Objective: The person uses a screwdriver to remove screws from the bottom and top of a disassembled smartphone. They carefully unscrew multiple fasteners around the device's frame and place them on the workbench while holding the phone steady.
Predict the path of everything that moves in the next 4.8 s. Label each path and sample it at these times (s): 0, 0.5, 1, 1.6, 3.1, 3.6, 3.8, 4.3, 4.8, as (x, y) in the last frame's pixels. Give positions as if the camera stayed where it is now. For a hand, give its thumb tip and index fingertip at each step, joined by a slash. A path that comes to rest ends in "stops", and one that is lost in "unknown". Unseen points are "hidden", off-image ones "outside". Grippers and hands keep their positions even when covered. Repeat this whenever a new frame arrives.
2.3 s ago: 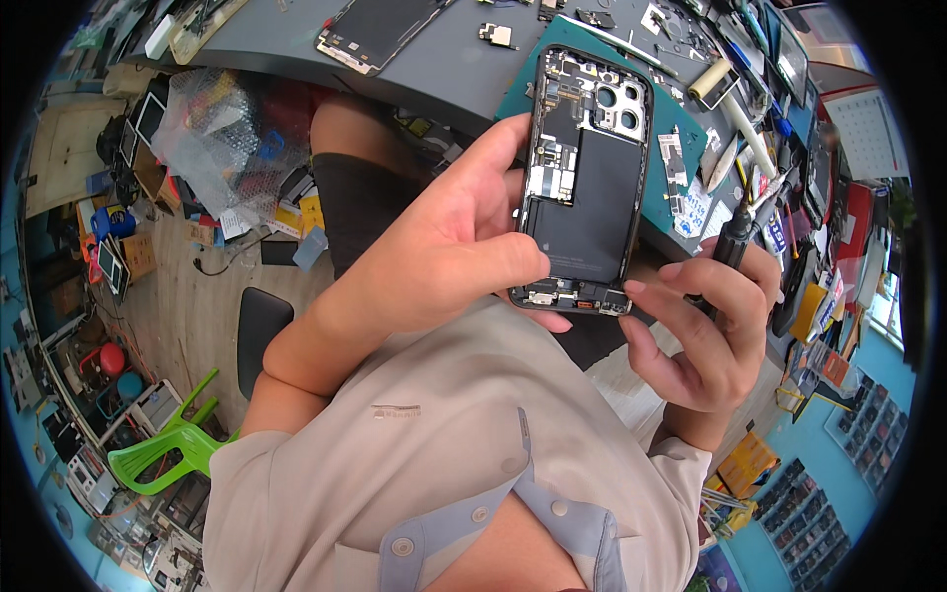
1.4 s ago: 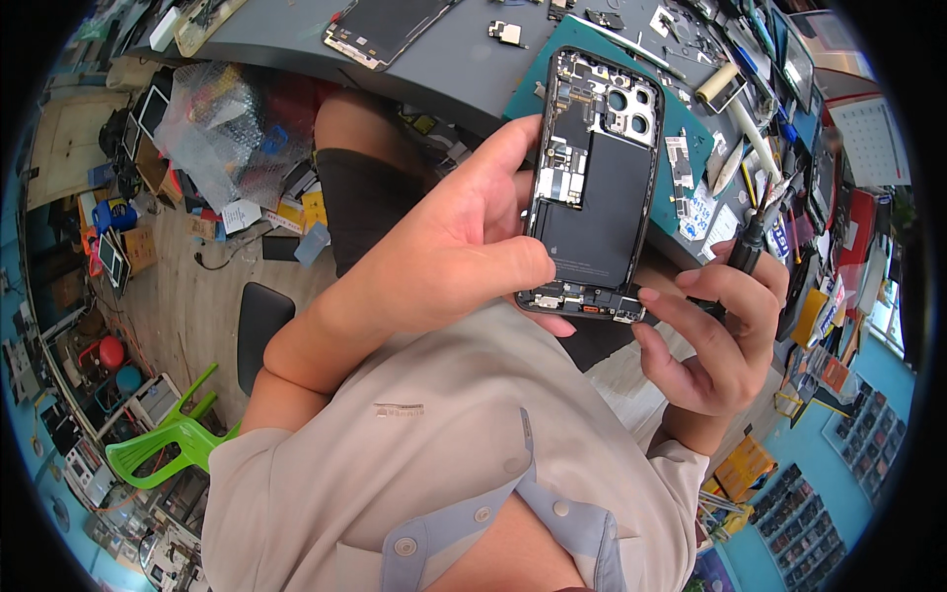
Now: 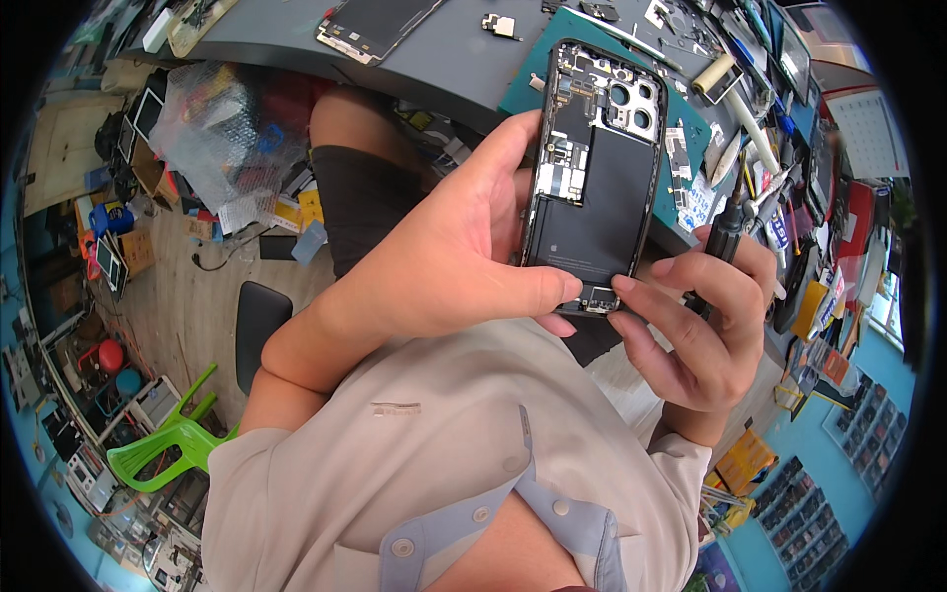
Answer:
opened smartphone body: (595, 178) (591, 175) (576, 157) (578, 152) (580, 151) (583, 159) (585, 162) (598, 170) (595, 167)
black precision screwdriver: (721, 246) (719, 238) (753, 243) (738, 247) (738, 254) (735, 259) (734, 257) (728, 251) (736, 245)
left hand: (579, 290)/(573, 124) (584, 287)/(568, 114) (582, 279)/(543, 92) (567, 298)/(525, 86) (569, 272)/(536, 99) (573, 270)/(540, 108) (574, 272)/(543, 106) (585, 289)/(546, 110) (589, 283)/(547, 102)
right hand: (625, 322)/(636, 285) (627, 321)/(631, 283) (643, 307)/(662, 271) (613, 307)/(642, 280) (611, 303)/(629, 280) (593, 309)/(629, 288) (588, 310)/(626, 291) (587, 321)/(631, 294) (614, 312)/(637, 293)

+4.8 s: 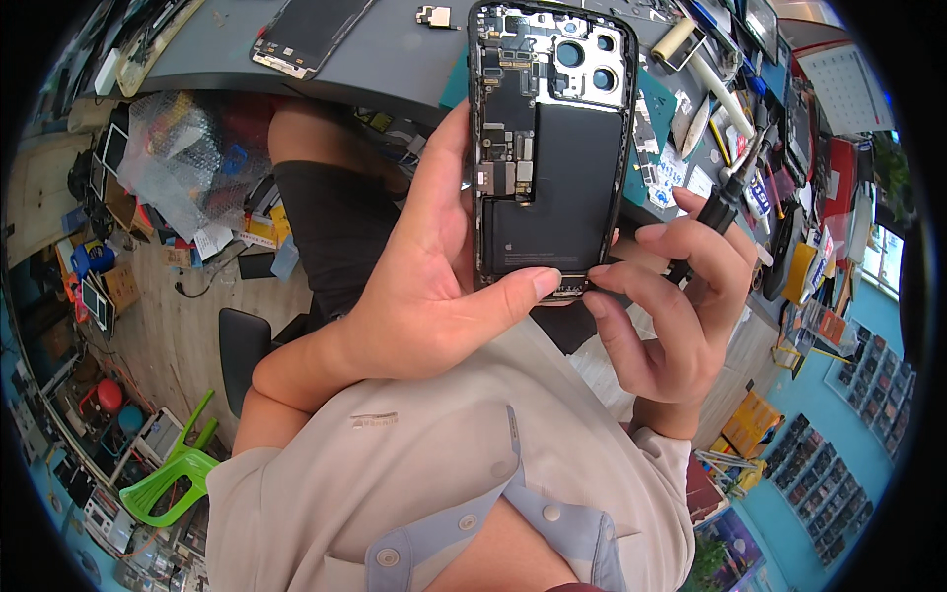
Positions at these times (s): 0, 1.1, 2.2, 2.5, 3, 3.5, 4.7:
opened smartphone body: (549, 152) (538, 145) (541, 150) (544, 153) (522, 145) (511, 130) (513, 343)
black precision screwdriver: (713, 219) (760, 257) (682, 308) (681, 302) (709, 273) (676, 227) (613, 194)
left hand: (554, 279)/(490, 90) (537, 278)/(481, 74) (534, 270)/(493, 82) (533, 277)/(488, 83) (535, 263)/(496, 79) (558, 259)/(494, 67) (509, 305)/(536, 295)
right hand: (588, 301)/(610, 281) (646, 317)/(683, 307) (667, 316)/(717, 295) (695, 309)/(731, 285) (686, 332)/(705, 324) (577, 299)/(600, 274) (592, 287)/(579, 272)

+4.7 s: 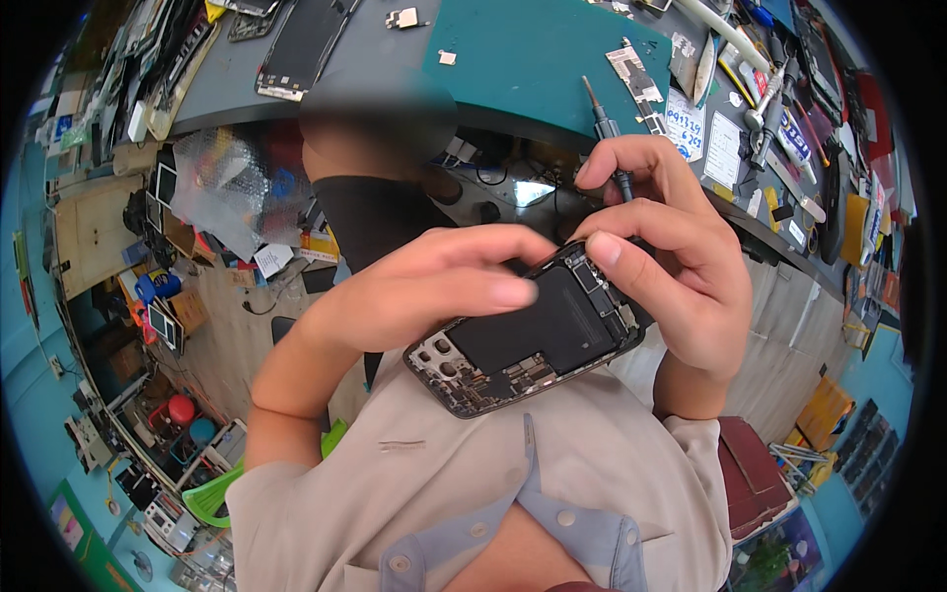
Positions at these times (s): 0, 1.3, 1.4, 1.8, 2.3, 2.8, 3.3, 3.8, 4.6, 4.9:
opened smartphone body: (525, 326) (543, 324) (546, 327) (553, 339) (552, 339) (545, 336) (538, 318) (502, 314) (453, 133) (358, 119)
black precision screwdriver: (613, 152) (726, 215) (722, 214) (695, 187) (685, 182) (682, 164) (702, 183) (694, 190) (686, 147) (693, 155)
left hand: (511, 284)/(557, 276) (560, 263)/(551, 270) (562, 262)/(548, 271) (570, 273)/(547, 281) (565, 281)/(546, 285) (573, 276)/(555, 283) (561, 255)/(539, 278) (575, 251)/(527, 266) (369, 273)/(422, 44) (238, 146)/(375, 35)
right hand: (605, 258)/(593, 243) (598, 278)/(626, 233) (608, 279)/(625, 232) (630, 285)/(636, 243) (620, 286)/(630, 251) (607, 289)/(633, 243) (630, 266)/(645, 241) (625, 295)/(642, 277) (599, 217)/(607, 218) (593, 223)/(618, 211)

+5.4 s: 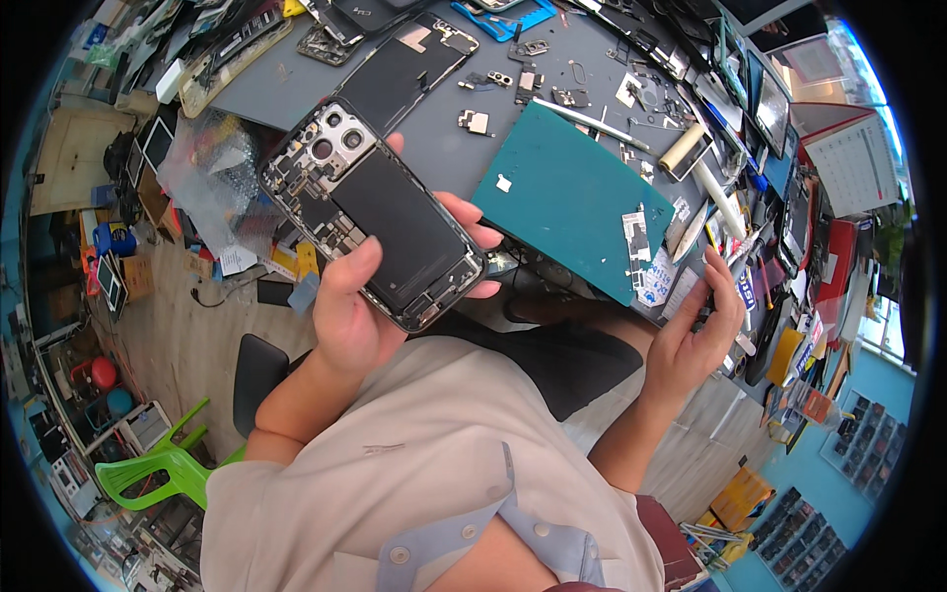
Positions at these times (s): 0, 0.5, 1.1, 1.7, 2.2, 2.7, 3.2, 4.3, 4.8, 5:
opened smartphone body: (373, 215) (369, 216) (478, 293) (533, 275) (564, 232) (568, 219) (570, 209) stops
silver-gray precision screwdriver: hidden hidden hidden hidden hidden hidden (773, 314) (603, 215) stops
left hand: (367, 232)/(391, 138) (372, 264)/(413, 147) (451, 328)/(514, 290) (498, 304)/(533, 228) (531, 352)/(550, 218) (518, 315)/(513, 214) (525, 305)/(504, 215) (488, 241)/(490, 211) (490, 235)/(492, 201) (490, 235)/(491, 201)
right hand: (702, 281)/(713, 266) (691, 270)/(708, 255) (717, 278)/(732, 267) (730, 297)/(741, 286) (720, 320)/(725, 288) (727, 315)/(723, 287) (764, 308)/(773, 301) (603, 214)/(643, 180) (593, 204)/(635, 174) (587, 212)/(642, 179)

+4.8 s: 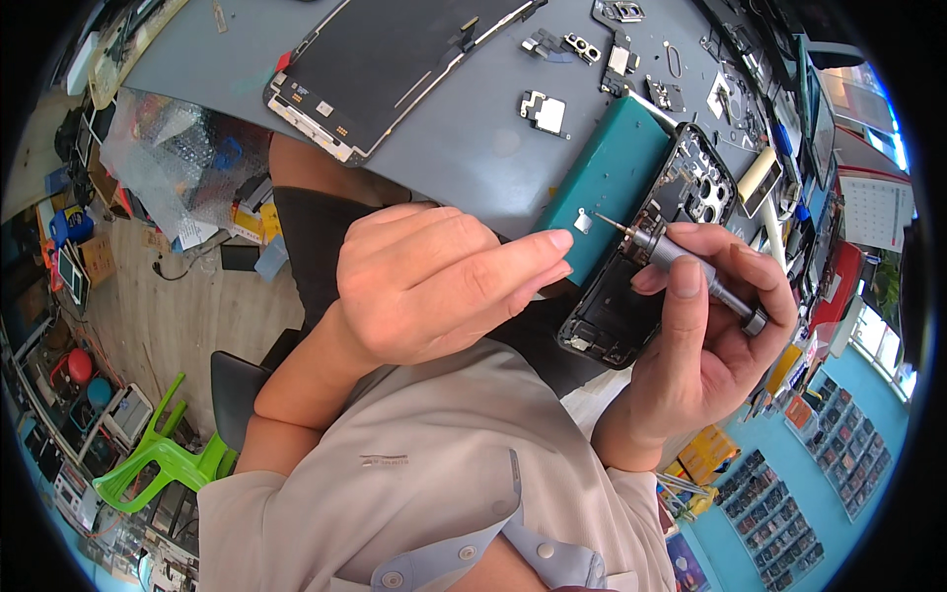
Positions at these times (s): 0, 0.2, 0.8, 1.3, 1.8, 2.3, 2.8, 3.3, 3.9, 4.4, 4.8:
silver-gray precision screwdriver: (688, 269) (689, 271) (705, 301) (681, 382) (660, 388) (657, 389) (647, 392) (627, 400) (635, 393) stops
left hand: (536, 264)/(557, 235) (536, 264)/(555, 235) (517, 310)/(519, 280) (579, 347)/(562, 332) (590, 340)/(568, 329) (590, 343)/(572, 326) (592, 341)/(572, 328) (594, 332)/(567, 328) (586, 332)/(570, 325) (577, 331)/(570, 325) (576, 332)/(571, 321)
right hand: (688, 266)/(743, 243) (675, 269)/(747, 247) (710, 304)/(770, 280) (665, 379)/(752, 375) (619, 372)/(715, 386) (614, 368)/(710, 386) (600, 368)/(681, 380) (581, 371)/(651, 351) (555, 395)/(648, 357) (574, 374)/(645, 360) (583, 368)/(641, 367)

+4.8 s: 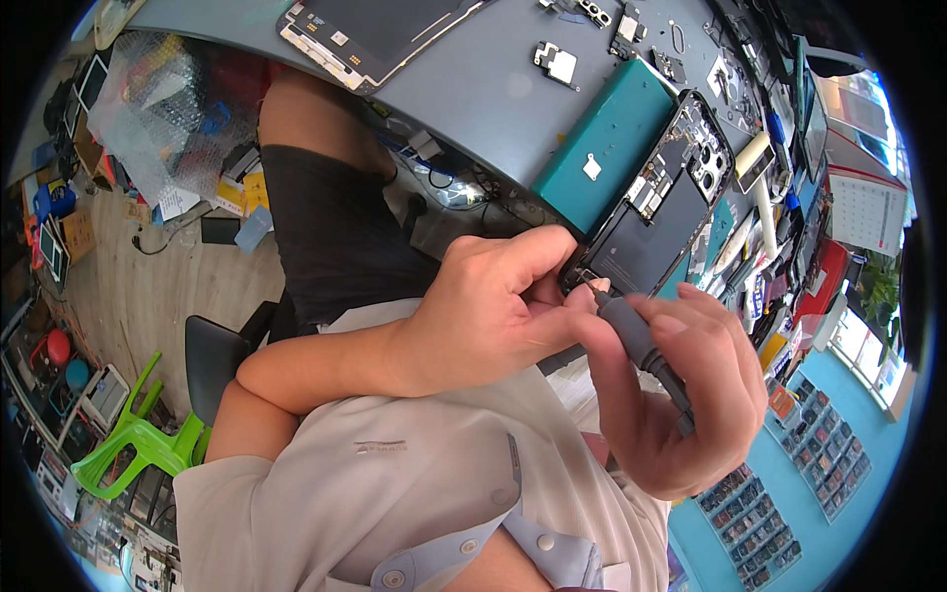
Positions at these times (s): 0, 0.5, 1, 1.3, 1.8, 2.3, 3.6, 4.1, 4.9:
black precision screwdriver: hidden hidden hidden hidden hidden (713, 270) (814, 349) (680, 311) (650, 327)
silver-gray precision screwdriver: (644, 348) (639, 343) (642, 344) (651, 341) (739, 351) (728, 308) hidden hidden hidden
left hand: (574, 295)/(569, 284) (586, 297)/(563, 289) (588, 297)/(560, 290) (589, 297)/(554, 288) (560, 264)/(534, 275) (557, 246)/(518, 271) (587, 277)/(575, 274) (586, 280)/(575, 274) (589, 284)/(563, 279)
right hand: (586, 327)/(658, 313) (584, 323)/(659, 308) (585, 319)/(659, 294) (593, 314)/(690, 269) (711, 327)/(817, 330) (743, 310)/(759, 301) (813, 343)/(837, 342) (639, 308)/(709, 303) (611, 302)/(663, 310)

